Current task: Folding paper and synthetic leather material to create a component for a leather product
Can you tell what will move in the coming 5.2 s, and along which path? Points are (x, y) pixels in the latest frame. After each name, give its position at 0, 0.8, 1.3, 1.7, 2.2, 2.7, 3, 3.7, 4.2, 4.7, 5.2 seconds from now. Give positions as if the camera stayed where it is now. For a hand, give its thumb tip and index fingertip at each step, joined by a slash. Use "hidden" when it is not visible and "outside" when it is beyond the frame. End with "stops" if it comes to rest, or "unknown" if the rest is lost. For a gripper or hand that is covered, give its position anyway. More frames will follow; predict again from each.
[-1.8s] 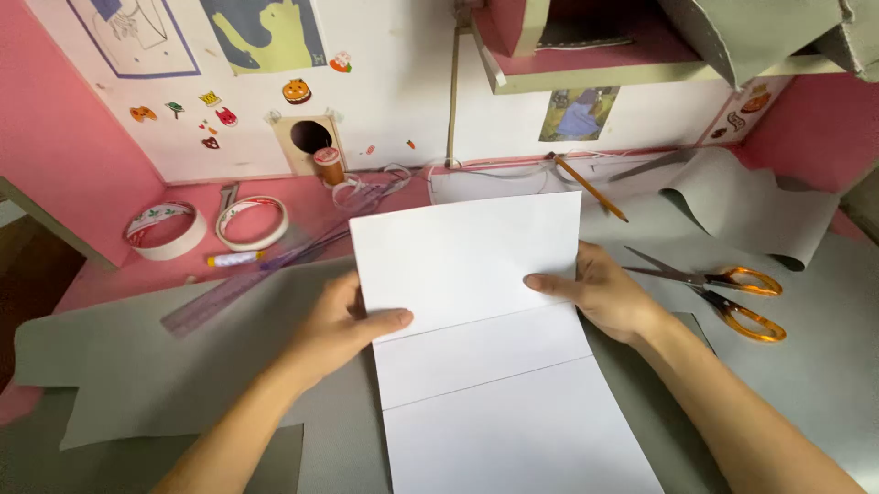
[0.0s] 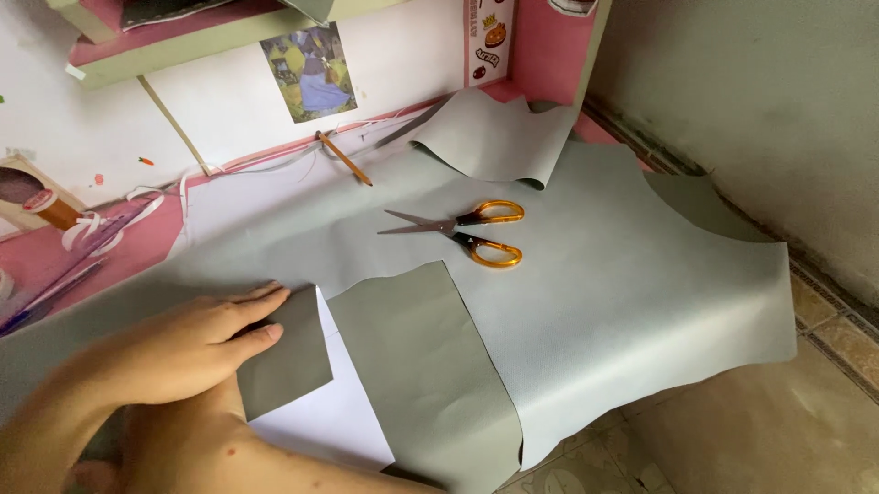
white paper sheet backed with olive synthetic leather: (302, 384) (210, 454) (215, 464) (177, 488) (179, 487) (184, 486) (184, 480) (192, 482) (193, 483) (208, 448) (224, 443)
left hand: (276, 330)/(286, 290) (65, 410)/(119, 357) (98, 462)/(78, 427) (69, 470)/(59, 430) (71, 462)/(64, 443) (66, 470)/(48, 441) (67, 465)/(50, 443) (75, 470)/(44, 439) (60, 480)/(48, 447) (73, 472)/(67, 451) (70, 477)/(87, 402)

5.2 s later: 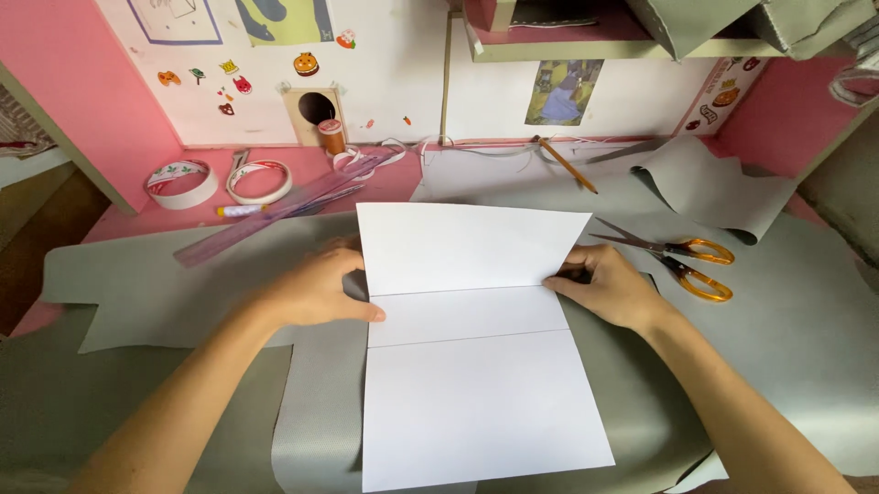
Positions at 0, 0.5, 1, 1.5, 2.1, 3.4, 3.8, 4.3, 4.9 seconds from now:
left hand: (381, 322)/(381, 277) (420, 311)/(414, 288) (416, 310)/(407, 300) (396, 309)/(385, 292) (399, 312)/(396, 277) outside/(533, 414) (452, 358)/(462, 326) (494, 372)/(511, 324) (490, 370)/(504, 327)
right hand: (544, 287)/(532, 273) (531, 298)/(528, 277) (528, 296)/(527, 278) (532, 298)/(529, 279) (529, 297)/(529, 281) (534, 284)/(533, 291) (575, 321)/(600, 361) (548, 331)/(578, 357) (534, 338)/(535, 297)

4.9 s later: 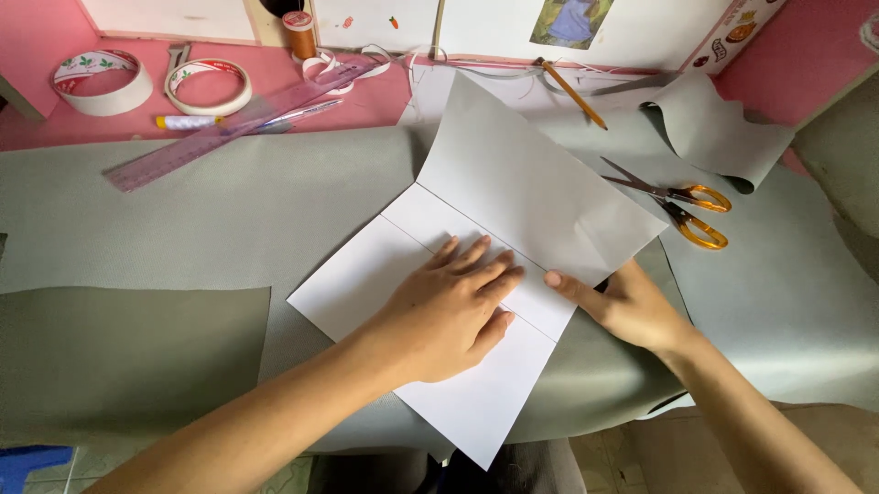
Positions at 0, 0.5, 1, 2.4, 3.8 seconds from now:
white paper sheet backed with olive synthetic leather: (467, 281) (449, 290) (451, 287) (486, 265) (477, 225)
left hand: (508, 317)/(520, 271) (508, 319)/(518, 272) (502, 317)/(510, 277) (347, 334)/(422, 295) (467, 286)/(491, 272)
right hand: (552, 283)/(552, 240) (551, 275)/(541, 280) (539, 335)/(540, 231) (602, 361)/(538, 307) (537, 292)/(504, 271)

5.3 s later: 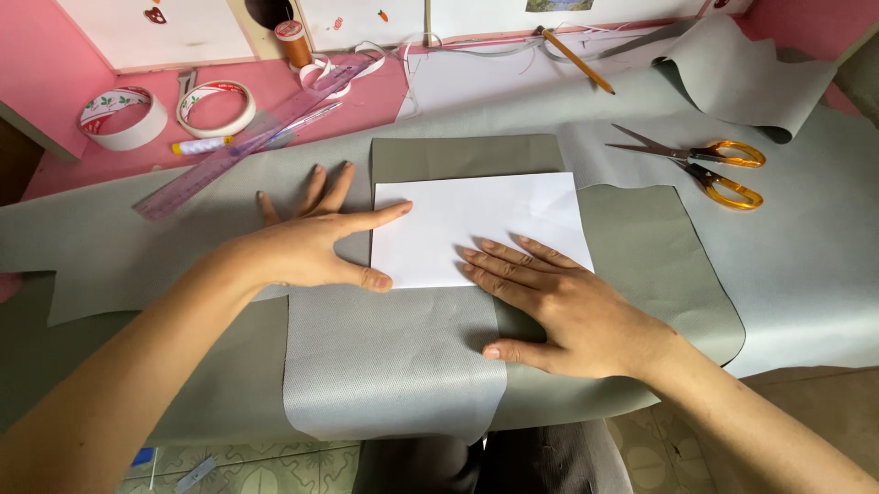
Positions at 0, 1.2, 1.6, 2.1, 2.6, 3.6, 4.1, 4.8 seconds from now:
white paper sheet backed with olive synthetic leather: (474, 215) (483, 202) (488, 198) (488, 184) (489, 174) (503, 181) (501, 194) (498, 222)
left hand: (387, 290)/(406, 208) (539, 264)/(534, 264) (550, 245)/(564, 242) (539, 244)/(553, 238) (547, 234)/(555, 235) (551, 232)/(560, 231) (544, 254)/(529, 252) (422, 277)/(417, 272)
right hand: (487, 356)/(460, 266) (606, 270)/(579, 246) (600, 242)/(598, 240) (579, 244)/(579, 239) (582, 241)/(582, 232) (585, 239)/(585, 235) (587, 248)/(590, 250) (585, 281)/(596, 212)

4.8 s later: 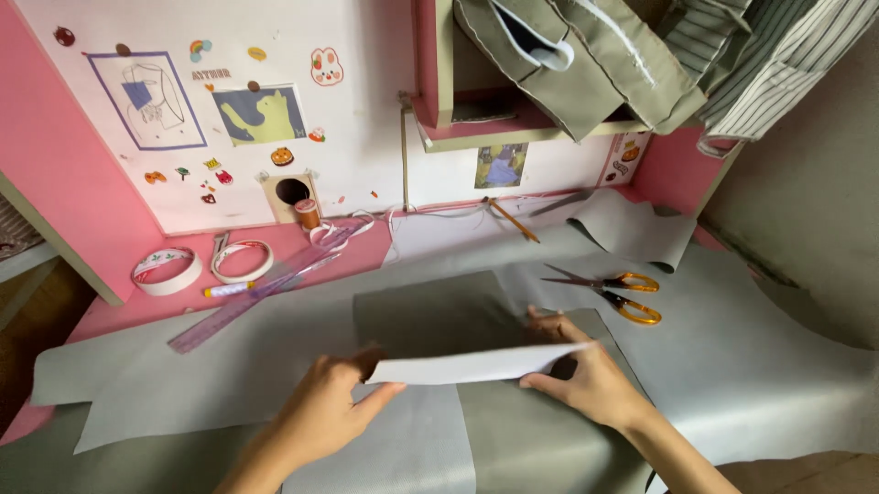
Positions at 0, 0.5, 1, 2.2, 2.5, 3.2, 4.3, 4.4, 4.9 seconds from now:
white paper sheet backed with olive synthetic leather: (453, 340) (467, 356) (455, 409) (454, 393) (455, 370) (428, 395) (458, 296) (447, 308) (441, 325)
left hand: (398, 383)/(395, 380) (374, 297)/(391, 284) (407, 335)/(432, 324) (392, 385)/(439, 372) (333, 243)/(364, 206) (466, 352)/(504, 294) (364, 244)/(392, 244) (348, 306)/(401, 304) (387, 366)/(401, 353)
right hand: (523, 383)/(524, 330) (542, 280)/(529, 268) (446, 366)/(454, 323) (572, 313)/(552, 284) (526, 371)/(531, 306) (503, 320)/(498, 289) (526, 244)/(519, 249) (557, 323)/(500, 308) (513, 364)/(531, 377)

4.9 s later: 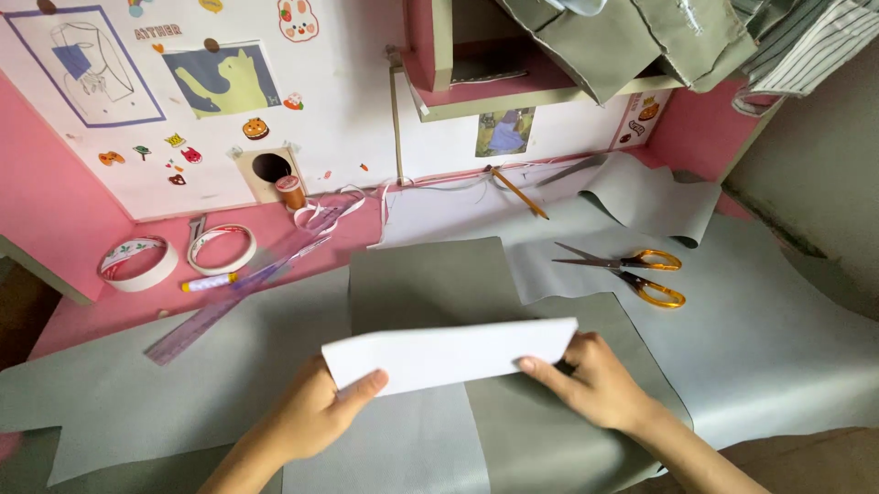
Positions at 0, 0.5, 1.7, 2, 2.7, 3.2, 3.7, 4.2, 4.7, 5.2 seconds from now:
left hand: (383, 375)/(398, 355) (387, 328)/(371, 318) (416, 381)/(450, 354) (416, 379)/(448, 355) (429, 381)/(432, 363) (402, 388)/(399, 362) (348, 394)/(352, 364) (345, 395)/(348, 360) (343, 395)/(348, 362) (360, 411)/(347, 297)
right hand: (523, 365)/(543, 376) (504, 353)/(474, 335) (491, 414)/(458, 352) (488, 420)/(457, 352) (472, 433)/(455, 354) (422, 479)/(424, 365) (422, 481)/(422, 368) (373, 458)/(375, 348) (482, 435)/(504, 331) (543, 408)/(550, 336)

